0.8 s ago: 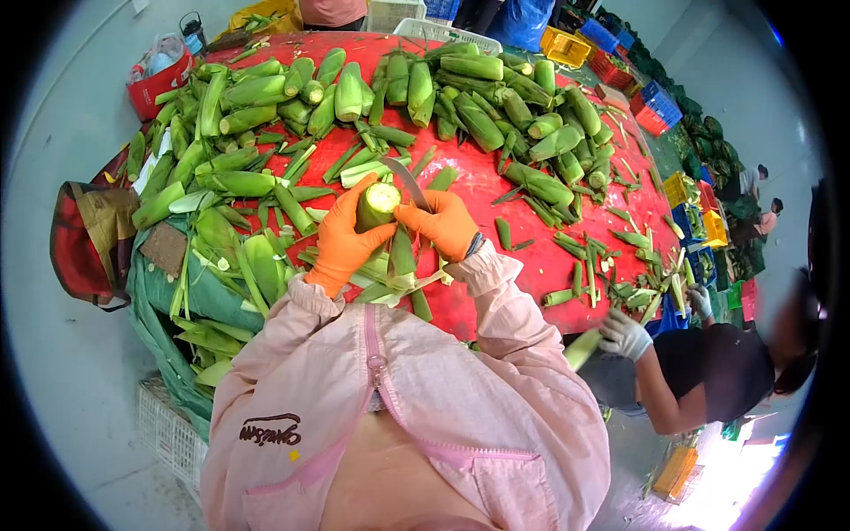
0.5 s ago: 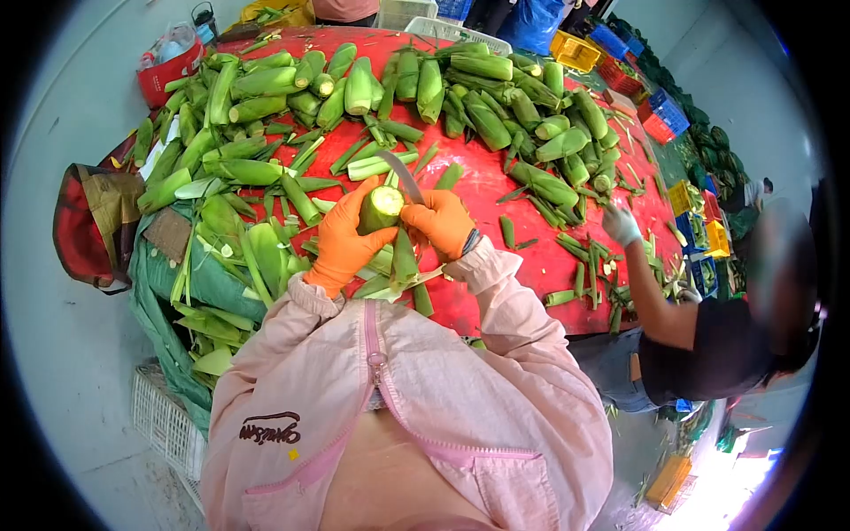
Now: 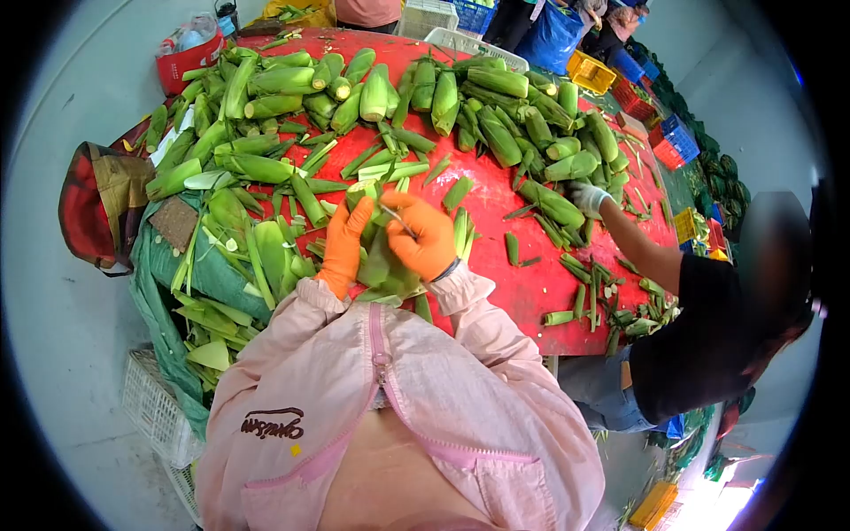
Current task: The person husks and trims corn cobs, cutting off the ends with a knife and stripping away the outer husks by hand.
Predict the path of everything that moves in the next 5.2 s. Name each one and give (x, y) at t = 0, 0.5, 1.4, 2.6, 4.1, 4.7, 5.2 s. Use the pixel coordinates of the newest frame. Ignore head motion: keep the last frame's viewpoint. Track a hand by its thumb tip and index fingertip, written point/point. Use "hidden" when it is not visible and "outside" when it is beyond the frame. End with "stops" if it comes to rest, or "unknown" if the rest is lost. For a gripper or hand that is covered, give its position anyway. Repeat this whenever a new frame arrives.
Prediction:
green corn cob: (371, 239) (343, 216) (363, 208) (362, 206) (322, 213) (384, 216) (435, 214)
curved knife with wooden handle: (394, 216) (425, 207) (406, 196) (411, 190) (499, 194) (418, 199) (468, 227)
left hand: (370, 202)/(372, 193) (315, 168)/(325, 162) (365, 188)/(361, 174) (353, 186)/(351, 170) (285, 168)/(316, 151) (380, 173)/(382, 156) (304, 208)/(321, 216)
right hand: (396, 220)/(395, 221) (414, 218)/(417, 220) (389, 204)/(389, 207) (390, 198)/(388, 200) (477, 189)/(474, 190) (384, 200)/(388, 201) (476, 200)/(451, 203)

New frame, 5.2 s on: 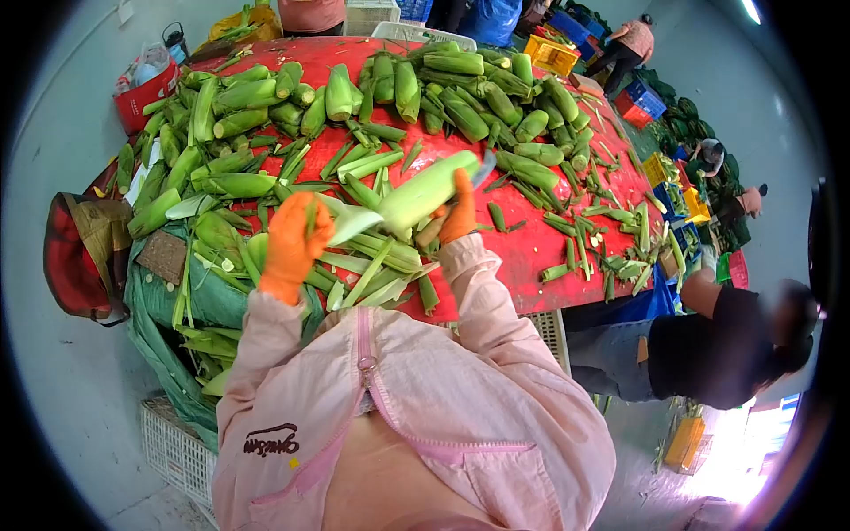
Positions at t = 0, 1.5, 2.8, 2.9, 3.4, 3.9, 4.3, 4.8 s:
green corn cob: (425, 192) (322, 230) (495, 364) (495, 364) hidden hidden hidden hidden
curved knife with wooden handle: (458, 199) (401, 217) (554, 322) (548, 285) (475, 195) (410, 215) (326, 244) (208, 289)
bunch of loose corn husks: (379, 265) (379, 265) (379, 265) (379, 265) (379, 265) (361, 221) (170, 262) (221, 366)
left hand: (305, 205)/(321, 211) (306, 201)/(317, 190) (362, 233)/(359, 208) (355, 229)/(352, 206) (332, 262)/(301, 244) (351, 206)/(330, 197) (171, 306)/(126, 290) (196, 384)/(182, 380)
right hand: (461, 172)/(437, 180) (391, 213)/(387, 223) (530, 313)/(533, 318) (531, 277)/(527, 279) (457, 190)/(474, 204) (361, 209)/(360, 224) (187, 281)/(183, 261) (195, 310)/(197, 302)

